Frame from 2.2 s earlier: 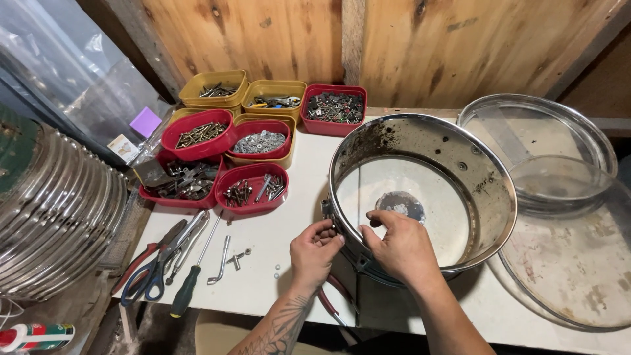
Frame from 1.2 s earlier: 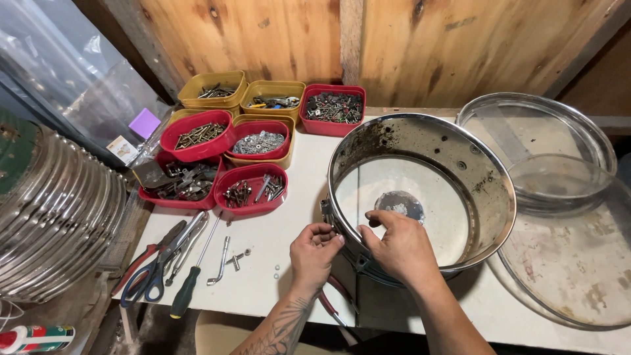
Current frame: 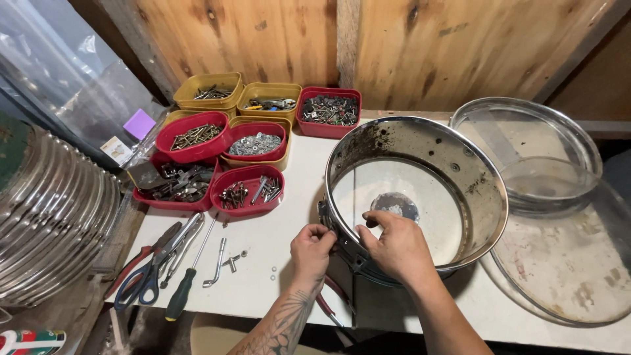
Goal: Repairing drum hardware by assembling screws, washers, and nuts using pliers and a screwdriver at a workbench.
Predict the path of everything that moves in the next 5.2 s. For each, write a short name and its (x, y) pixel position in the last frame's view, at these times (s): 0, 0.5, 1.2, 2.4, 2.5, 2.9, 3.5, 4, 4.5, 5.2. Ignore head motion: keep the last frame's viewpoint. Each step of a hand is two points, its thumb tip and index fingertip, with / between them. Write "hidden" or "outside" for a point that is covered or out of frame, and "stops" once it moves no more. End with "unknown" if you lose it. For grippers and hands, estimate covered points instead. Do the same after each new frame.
small metal drum bracket: (332, 237) (310, 253) (253, 287) (251, 298) (252, 298) (253, 298) (251, 298) (256, 299) (270, 289) (277, 294)
left hand: (336, 234)/(329, 231) (316, 249)/(310, 244) (282, 275)/(281, 276) (276, 287)/(273, 273) (277, 286)/(275, 273) (277, 286)/(275, 273) (280, 287)/(280, 265) (281, 285)/(282, 283) (277, 283)/(278, 284) (273, 283)/(277, 281)
right hand: (361, 229)/(364, 217) (358, 223)/(359, 216) (288, 287)/(283, 274) (289, 292)/(292, 276) (291, 291)/(294, 275) (292, 291)/(293, 276) (292, 296)/(291, 279) (291, 292)/(292, 283) (294, 287)/(296, 276) (301, 292)/(302, 281)

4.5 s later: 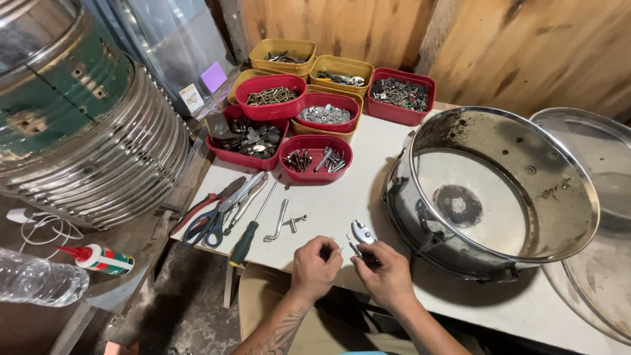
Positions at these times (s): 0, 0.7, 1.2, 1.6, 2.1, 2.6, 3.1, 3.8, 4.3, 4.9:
small screw with nut: hidden (341, 250) (322, 249) (320, 254) (355, 264) (353, 264) hidden hidden (354, 276) (355, 278)
left hand: (337, 251)/(337, 253) (334, 250)/(337, 249) (330, 250)/(332, 251) (330, 253)/(330, 255) (352, 266)/(350, 265) (353, 267)/(351, 264) (354, 270)/(349, 267) (353, 272)/(346, 274) (352, 277)/(349, 277) (353, 279)/(351, 280)
right hand: (353, 258)/(356, 248) (353, 265)/(354, 255) (360, 271)/(359, 266) (356, 267)/(359, 264) (358, 258)/(362, 270) (356, 261)/(358, 275) (356, 264)/(362, 279) (356, 269)/(359, 281) (356, 276)/(357, 281) (356, 279)/(358, 284)

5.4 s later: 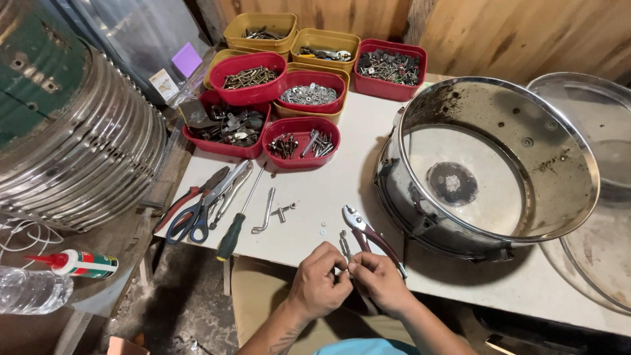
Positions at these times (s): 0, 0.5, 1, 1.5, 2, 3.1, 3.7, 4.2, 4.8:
green and yellow screwdriver: (236, 223) (236, 223) (236, 223) (236, 223) (236, 223) (290, 271) (296, 270) stops
small screw with nut: (349, 268) (352, 267) (354, 267) (351, 265) (345, 270) (369, 233) (374, 236) stops
left hand: (344, 272)/(343, 271) (346, 270)/(348, 269) (345, 270)/(349, 265) (345, 270)/(346, 265) (342, 271)/(347, 265) (282, 285)/(286, 267) (289, 283)/(295, 266) stops
right hand: (349, 266)/(356, 275) (356, 263)/(357, 273) (357, 259)/(360, 273) (352, 262)/(354, 273) (348, 269)/(349, 272) (379, 233)/(379, 238) (377, 234)/(381, 241) (374, 235)/(376, 239) (374, 236)/(374, 236)

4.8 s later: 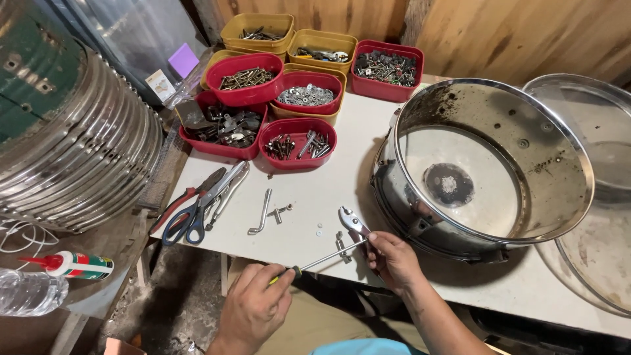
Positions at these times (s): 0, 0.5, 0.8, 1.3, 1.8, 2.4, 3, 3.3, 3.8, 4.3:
green and yellow screwdriver: (292, 273) (297, 292) (294, 286) (294, 291) (294, 292) (285, 281) (292, 284) (292, 284) (290, 280) (290, 277)
left hand: (286, 286)/(291, 271) (301, 311)/(292, 284) (290, 291)/(294, 283) (291, 301)/(294, 293) (292, 305)/(289, 293) (283, 293)/(279, 282) (289, 298)/(286, 288) (288, 298)/(286, 288) (284, 294)/(284, 281) (278, 294)/(277, 283)

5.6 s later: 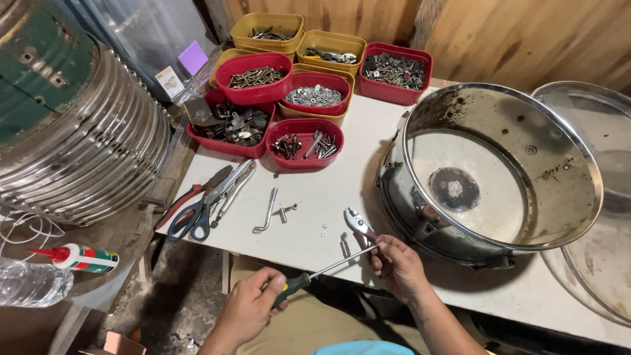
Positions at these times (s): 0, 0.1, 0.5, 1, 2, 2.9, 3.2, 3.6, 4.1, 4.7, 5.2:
green and yellow screwdriver: (299, 282) (299, 281) (296, 278) (293, 274) (296, 274) stops
left hand: (283, 277)/(285, 289) (283, 276)/(284, 286) (290, 287)/(278, 277) (282, 292)/(275, 273) (273, 271)/(277, 273) (278, 292)/(274, 273) (277, 291)/(275, 273) (277, 290)/(275, 273) (279, 293)/(275, 274) (270, 269)/(275, 270) (278, 277)/(273, 267)

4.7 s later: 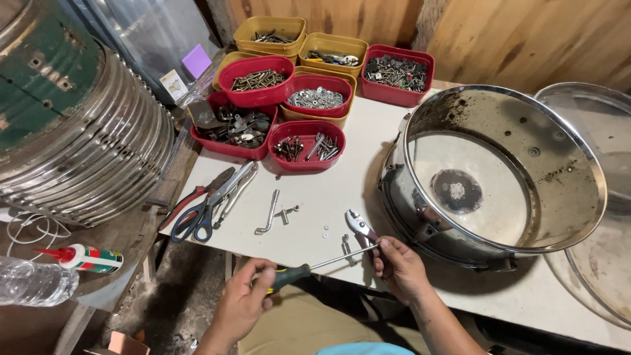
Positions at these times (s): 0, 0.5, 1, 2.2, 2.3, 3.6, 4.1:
green and yellow screwdriver: (298, 272) (298, 271) (299, 271) (299, 270) (299, 271) (288, 274) (234, 223)
left hand: (272, 271)/(277, 271) (280, 279)/(275, 269) (279, 292)/(275, 271) (281, 290)/(275, 271) (282, 290)/(275, 271) (260, 269)/(271, 295) (234, 238)/(226, 244)

